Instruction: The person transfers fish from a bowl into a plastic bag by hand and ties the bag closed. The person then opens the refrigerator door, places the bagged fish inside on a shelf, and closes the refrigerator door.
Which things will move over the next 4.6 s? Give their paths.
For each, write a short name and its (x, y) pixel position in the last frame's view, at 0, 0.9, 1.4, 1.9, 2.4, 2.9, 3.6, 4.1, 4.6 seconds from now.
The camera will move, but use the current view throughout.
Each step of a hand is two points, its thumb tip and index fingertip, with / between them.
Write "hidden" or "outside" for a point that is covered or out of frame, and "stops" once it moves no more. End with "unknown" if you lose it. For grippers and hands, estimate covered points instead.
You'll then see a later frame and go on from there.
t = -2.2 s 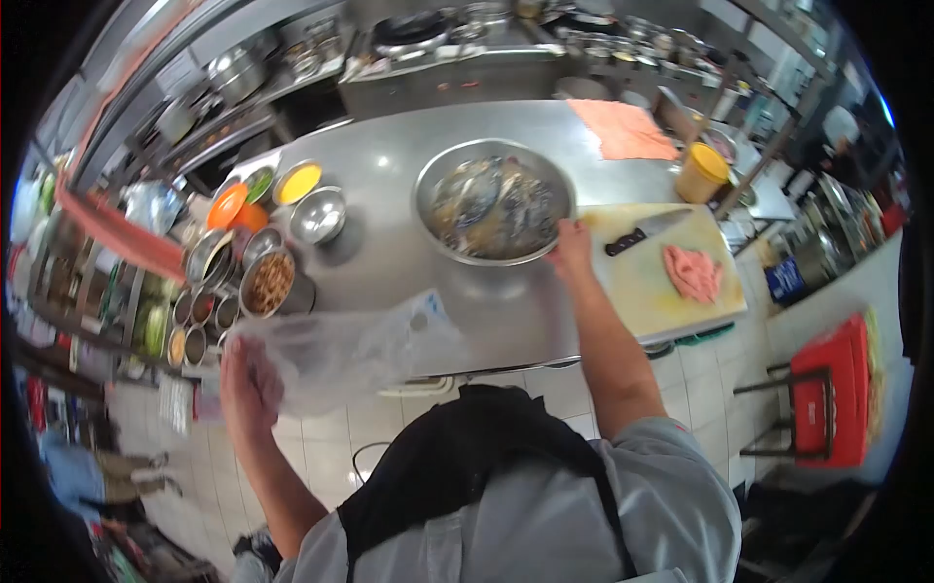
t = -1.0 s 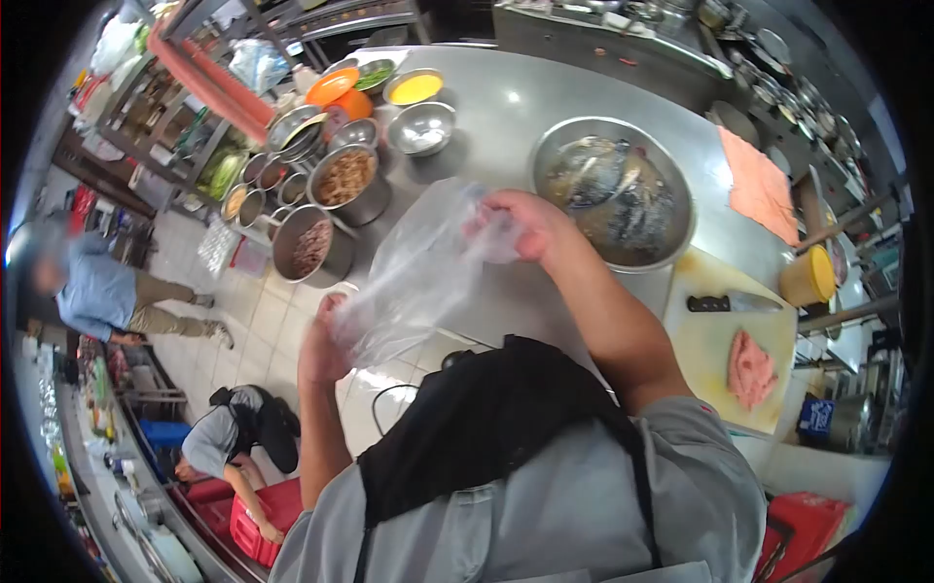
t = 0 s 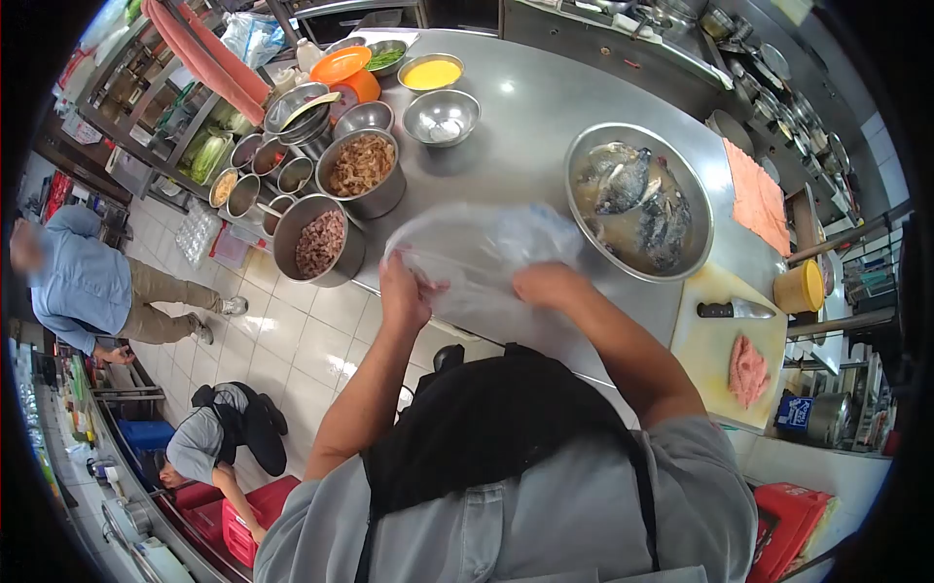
clear plastic bag with blue print: (479, 262) (490, 255) (484, 252) (496, 248) (493, 246) (494, 254) (487, 248) (494, 246) (494, 246)
dark split fish: hidden (626, 175) (623, 173) (663, 195) (667, 184) (483, 212) (494, 252) stops
left hand: (398, 250)/(411, 247) (415, 269)/(424, 264) (415, 267)/(425, 263) (422, 248)/(431, 247) (415, 228)/(437, 228) (420, 220)/(447, 228) (440, 242)/(409, 205) (445, 218)/(422, 202) (439, 251)/(408, 217)
right hand: (526, 294)/(530, 295) (607, 193)/(628, 209) (612, 166)/(622, 172) (671, 173)/(679, 176) (684, 179)/(688, 170) (516, 215)/(506, 191) (545, 236)/(536, 212) (645, 174)/(649, 172) (632, 158)/(646, 154)

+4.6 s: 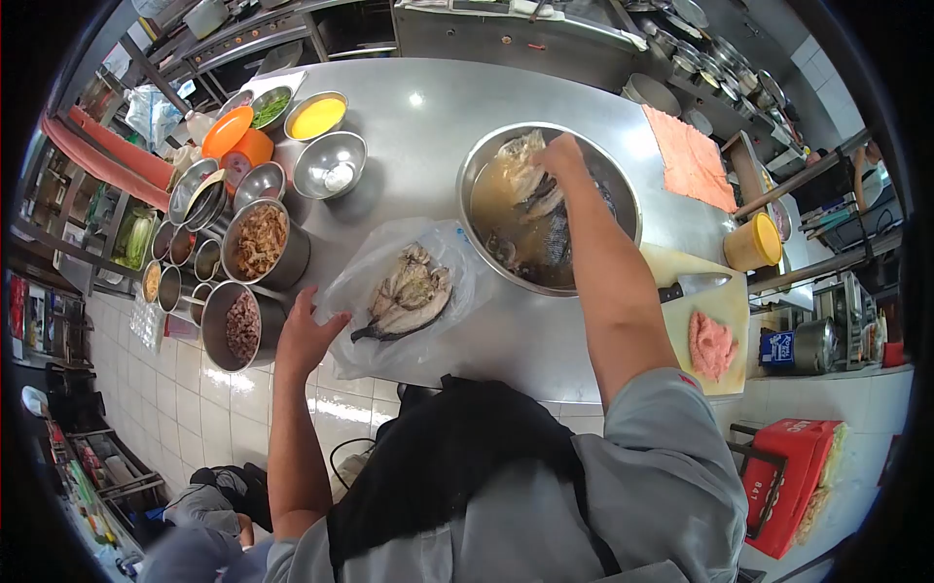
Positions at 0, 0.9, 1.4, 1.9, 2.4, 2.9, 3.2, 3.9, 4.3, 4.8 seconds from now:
clear plastic bag with blue print: (401, 294) (404, 296) (387, 306) (388, 290) (395, 287) (395, 287) (395, 287) (396, 292) (395, 294) (393, 314)
dark split fish: (522, 165) (547, 152) (388, 308) (387, 294) (387, 294) (387, 294) (387, 294) (387, 294) (387, 294) hidden
dark split fish: hidden hidden hidden (550, 196) (551, 195) (542, 175) (574, 158) (583, 179) (548, 175) (394, 316)
left hand: (346, 317)/(312, 287) (338, 293)/(322, 295) (335, 292)/(333, 290) (311, 261)/(311, 260) (304, 344)/(283, 337) (334, 368)/(339, 364) (358, 355)/(372, 358) (390, 352)/(399, 343) (393, 353)/(406, 348) (388, 373)/(403, 367)
right hand: (538, 156)/(553, 148) (557, 131)/(557, 109) (370, 297)/(352, 297) (398, 255)/(398, 241) (570, 178)/(577, 166) (552, 150)/(580, 139) (577, 136)/(593, 117) (596, 160)/(599, 142) (556, 150)/(549, 122) (385, 305)/(365, 291)

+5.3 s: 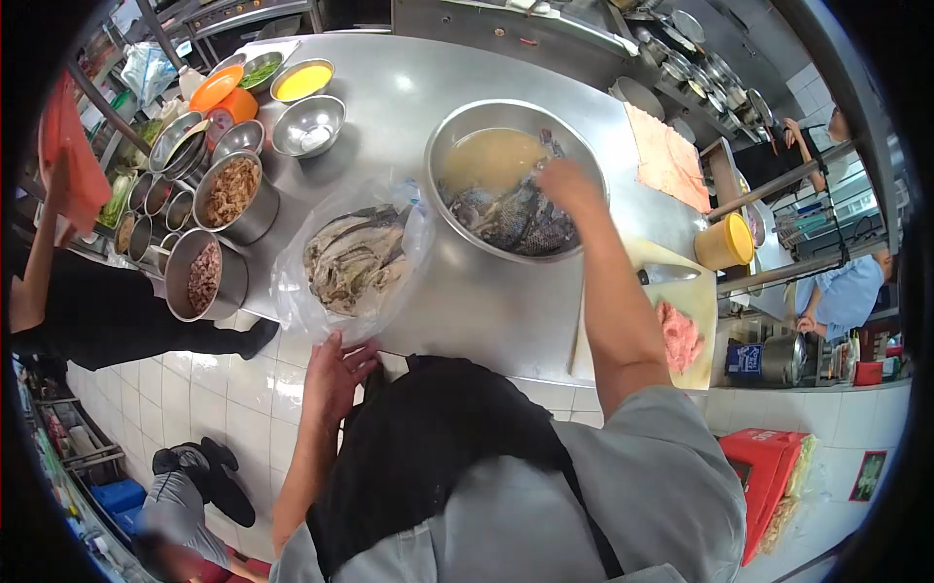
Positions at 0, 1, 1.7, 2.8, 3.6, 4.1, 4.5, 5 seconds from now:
clear plastic bag with blue print: (355, 259) (355, 259) (355, 259) (334, 253) (344, 252) (345, 253) (351, 258) (343, 247)
dark split fish: (493, 216) (482, 217) (476, 179) (345, 255) (349, 258) (349, 258) (349, 258) hidden
dark split fish: hidden hidden hidden (538, 192) (539, 190) (541, 195) (552, 156) (335, 217)
left hand: (334, 332)/(346, 330) (327, 348)/(336, 346) (295, 288)/(257, 269) (272, 211)/(272, 214) (256, 279)/(254, 267) (269, 278)/(261, 269) (317, 219)/(291, 183) (313, 172)/(311, 169)
right hand: (537, 179)/(543, 182) (515, 246)/(499, 222) (497, 172)/(495, 165) (326, 212)/(318, 204) (570, 186)/(571, 192) (551, 166)/(560, 170) (559, 158)/(566, 149) (339, 206)/(333, 185)

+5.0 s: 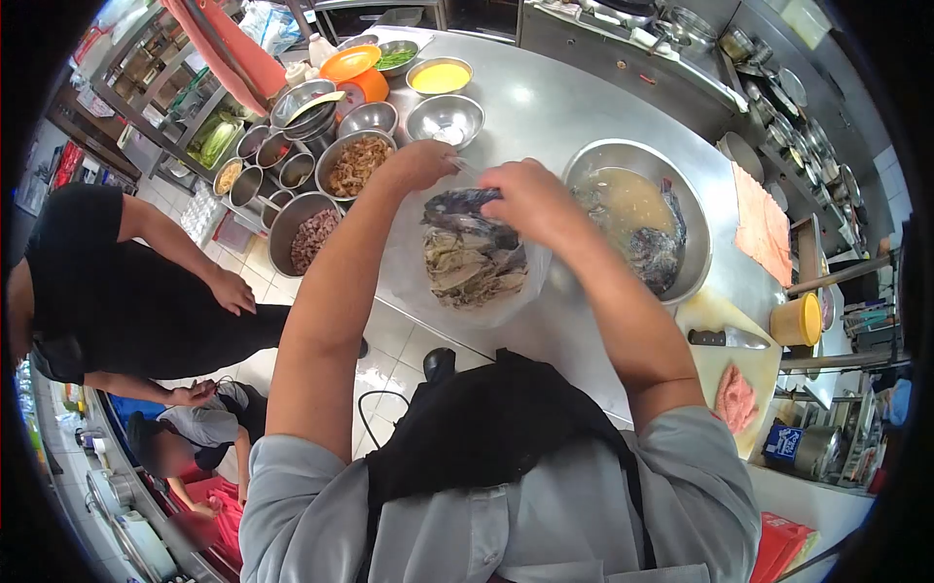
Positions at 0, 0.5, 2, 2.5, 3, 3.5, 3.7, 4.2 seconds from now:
clear plastic bag with blue print: (467, 248) (477, 252) (512, 241) (505, 237) (487, 246) (473, 268) (496, 264) (531, 271)
dark split fish: (470, 219) (479, 252) (479, 252) (479, 252) hidden hidden hidden hidden
dark split fish: (652, 257) (652, 257) (655, 249) (679, 251) (516, 216) (477, 258) (492, 259) (492, 259)
left hand: (453, 170)/(450, 166) (480, 181)/(476, 169) (512, 337)/(512, 313) (459, 253)/(434, 238) (405, 233)/(407, 236) (383, 233)/(389, 235) (400, 224)/(405, 221) (436, 264)/(406, 206)
right hand: (487, 212)/(484, 191) (525, 258)/(545, 240) (668, 256)/(663, 224) (716, 254)/(720, 228) (573, 217)/(571, 180) (541, 288)/(545, 278) (575, 264)/(574, 250) (608, 224)/(599, 190)

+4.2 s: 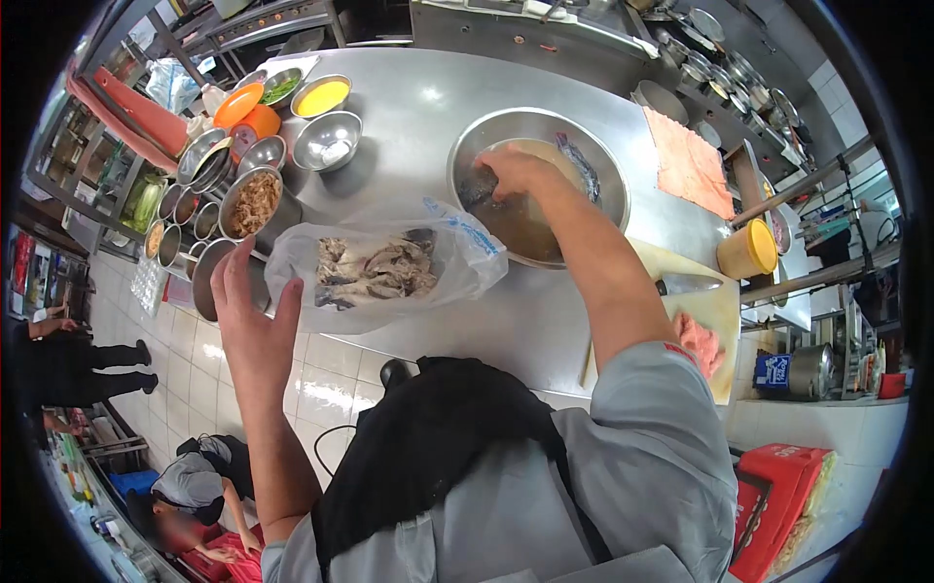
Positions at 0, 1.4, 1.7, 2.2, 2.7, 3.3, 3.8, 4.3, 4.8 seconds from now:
clear plastic bag with blue print: (382, 268) (383, 265) (374, 264) (352, 274) (383, 272) (401, 275) (368, 265) (356, 264) (352, 272)
dark split fish: (480, 188) (545, 181) (485, 145) (355, 259) (377, 261) (377, 261) (377, 261) (377, 261) hidden
dark split fish: hidden hidden hidden (550, 228) (572, 233) (561, 227) (561, 182) (412, 153) (349, 263)
left hand: (289, 285)/(249, 240) (342, 194)/(329, 194) (318, 223)/(282, 213) (269, 259)/(281, 266) (263, 252)/(293, 245) (364, 255)/(355, 212) (325, 184)/(325, 184) (290, 259)/(268, 268) (249, 274)/(258, 267)
right hand: (499, 199)/(484, 167) (574, 172)/(574, 158) (539, 155)/(543, 142) (390, 244)/(385, 226) (567, 197)/(574, 192) (545, 211)/(568, 210) (568, 185)/(582, 183) (474, 158)/(466, 138) (410, 280)/(406, 263)

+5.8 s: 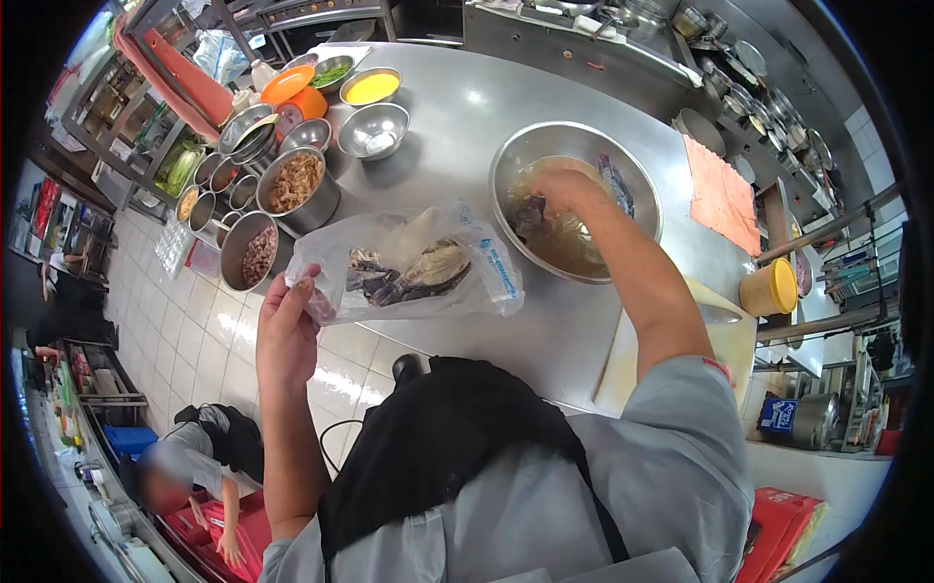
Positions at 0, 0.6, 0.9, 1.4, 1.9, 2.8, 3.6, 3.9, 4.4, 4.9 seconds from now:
clear plastic bag with blue print: (406, 267) (398, 262) (407, 268) (389, 258) (382, 266) (413, 259) (428, 265) (410, 259) (390, 257) (428, 262)
dark split fish: (531, 213) (597, 182) (600, 191) (566, 208) (390, 248) (406, 260) (406, 260) (406, 260) (406, 260) hidden
dark split fish: (616, 187) (616, 187) (616, 187) (616, 187) (616, 187) (609, 195) (610, 191) (602, 178) (391, 207) (407, 261)
left hand: (303, 279)/(317, 271) (299, 243)/(311, 246) (398, 275)/(385, 275) (314, 228)/(265, 209) (305, 259)/(311, 263) (303, 263)/(310, 228) (392, 242)/(370, 202) (369, 216)/(366, 196) (362, 182)/(364, 179) (369, 201)/(340, 172)
right hand: (556, 219)/(541, 200) (600, 183)/(603, 170) (615, 187)/(614, 172) (573, 195)/(567, 176) (367, 270)/(363, 269) (609, 216)/(618, 214) (625, 187)/(639, 184) (626, 189)/(628, 183) (422, 208)/(424, 200) (488, 290)/(485, 274)

